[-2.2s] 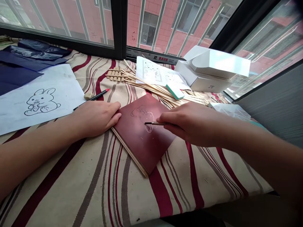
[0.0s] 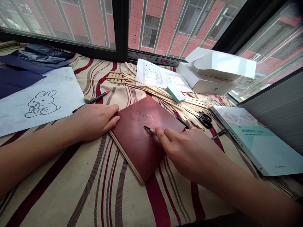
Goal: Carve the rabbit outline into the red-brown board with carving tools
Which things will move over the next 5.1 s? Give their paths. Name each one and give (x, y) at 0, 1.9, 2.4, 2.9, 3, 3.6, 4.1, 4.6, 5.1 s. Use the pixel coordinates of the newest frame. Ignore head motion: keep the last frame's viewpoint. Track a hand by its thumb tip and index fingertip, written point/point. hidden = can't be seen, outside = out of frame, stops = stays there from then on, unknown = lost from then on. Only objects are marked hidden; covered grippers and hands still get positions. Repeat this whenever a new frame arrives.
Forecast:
slim wood-handled carving tool: (152, 131) hidden (147, 123) (151, 122) (159, 103) (150, 104) (155, 126) (154, 127) (147, 126)

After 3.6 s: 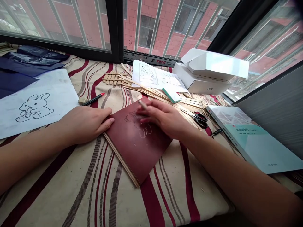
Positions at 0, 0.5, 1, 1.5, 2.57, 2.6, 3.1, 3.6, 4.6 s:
slim wood-handled carving tool: (144, 106) (150, 128) (149, 129) (141, 128) (147, 121) (147, 118) (149, 127) (148, 129) (142, 126)
right hand: (145, 107)/(144, 110) (155, 128)/(142, 128) (158, 129)/(149, 132) (159, 132)/(160, 136) (153, 126)/(149, 129) (151, 123)/(147, 126) (155, 128)/(145, 124) (169, 133)/(148, 128) (154, 116)/(151, 121)

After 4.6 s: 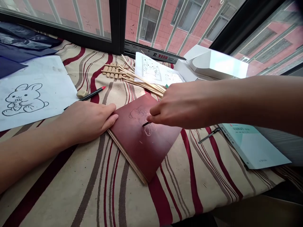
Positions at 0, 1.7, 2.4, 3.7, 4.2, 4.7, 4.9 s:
slim wood-handled carving tool: (148, 123) (152, 120) (158, 126) hidden (147, 126) (152, 118) (159, 123)
left hand: (112, 117)/(105, 120) (112, 116)/(103, 118) (113, 116)/(101, 119) (109, 122)/(97, 122) stops
right hand: (160, 113)/(157, 118) (154, 117)/(147, 121) (160, 127)/(150, 132) unknown

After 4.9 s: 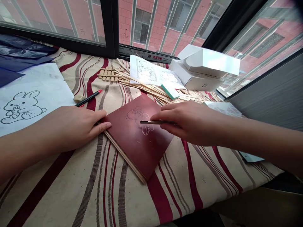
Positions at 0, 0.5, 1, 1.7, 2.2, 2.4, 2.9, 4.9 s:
slim wood-handled carving tool: (156, 122) (150, 126) (147, 125) (143, 124) (147, 123) (150, 121) (155, 128) hidden
right hand: (159, 124)/(151, 125) (158, 129)/(152, 131) unknown

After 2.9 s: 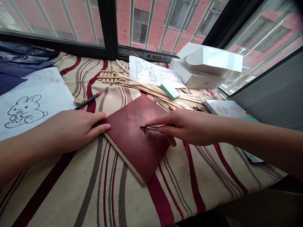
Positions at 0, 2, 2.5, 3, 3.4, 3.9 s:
slim wood-handled carving tool: (154, 129) hidden hidden (154, 122) (150, 127) (144, 127)

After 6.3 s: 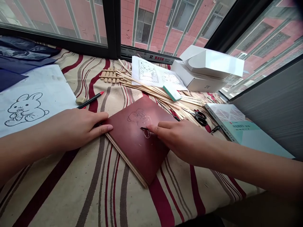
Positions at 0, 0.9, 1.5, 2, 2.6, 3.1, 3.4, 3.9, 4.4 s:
slim wood-handled carving tool: (149, 130) (146, 127) (151, 126) (160, 129) (156, 130) (144, 128) (144, 127) (143, 128) (153, 119)
right hand: (161, 136)/(145, 128) (172, 134)/(157, 137) (159, 125)/(149, 132) (163, 133)/(154, 130) (155, 134)/(144, 131) (149, 130)/(145, 122) (166, 131)/(152, 132) (158, 121)/(161, 128) (158, 118)/(151, 121)

